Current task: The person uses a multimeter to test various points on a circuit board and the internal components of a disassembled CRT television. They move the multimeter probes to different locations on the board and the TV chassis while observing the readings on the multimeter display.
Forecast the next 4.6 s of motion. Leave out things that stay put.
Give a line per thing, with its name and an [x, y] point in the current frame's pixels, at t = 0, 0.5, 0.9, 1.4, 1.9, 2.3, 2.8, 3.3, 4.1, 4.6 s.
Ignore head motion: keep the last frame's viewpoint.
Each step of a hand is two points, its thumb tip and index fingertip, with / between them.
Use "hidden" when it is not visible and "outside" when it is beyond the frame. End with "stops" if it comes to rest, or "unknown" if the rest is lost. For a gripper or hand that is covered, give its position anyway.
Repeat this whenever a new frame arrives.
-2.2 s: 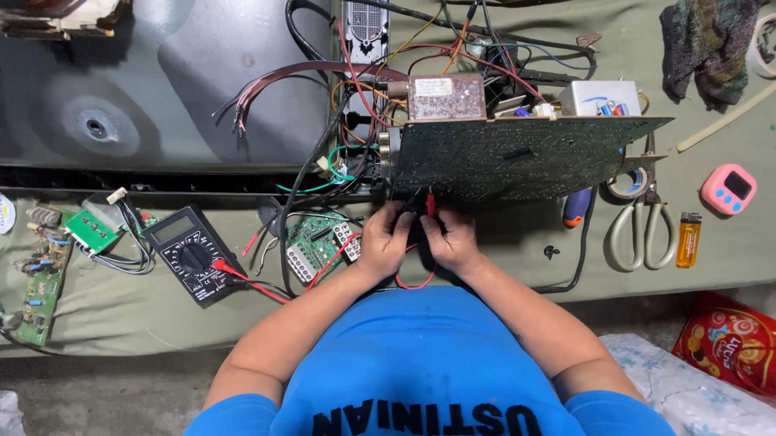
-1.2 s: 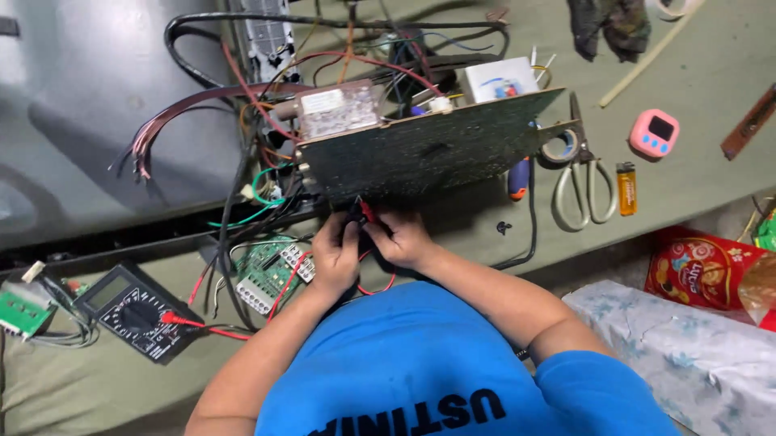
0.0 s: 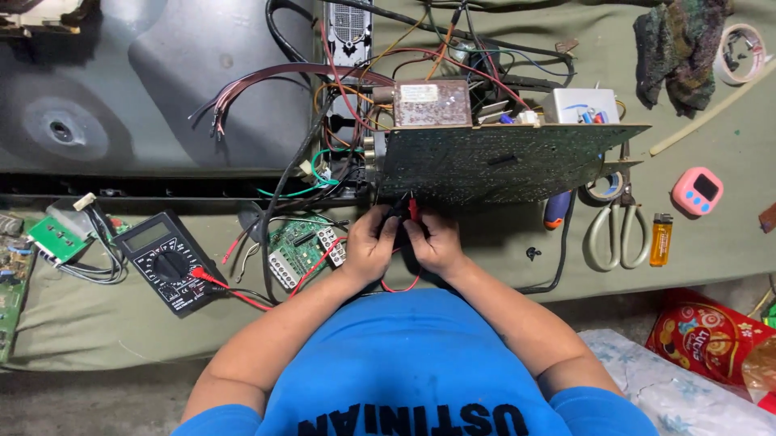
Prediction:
right hand: [409, 224]/[414, 235] [409, 223]/[413, 235] [407, 223]/[411, 235] [406, 222]/[408, 229] [407, 225]/[404, 212] [405, 226]/[401, 213] [407, 226]/[405, 215] [406, 222]/[406, 214] [406, 220]/[407, 203] [406, 218]/[407, 200]

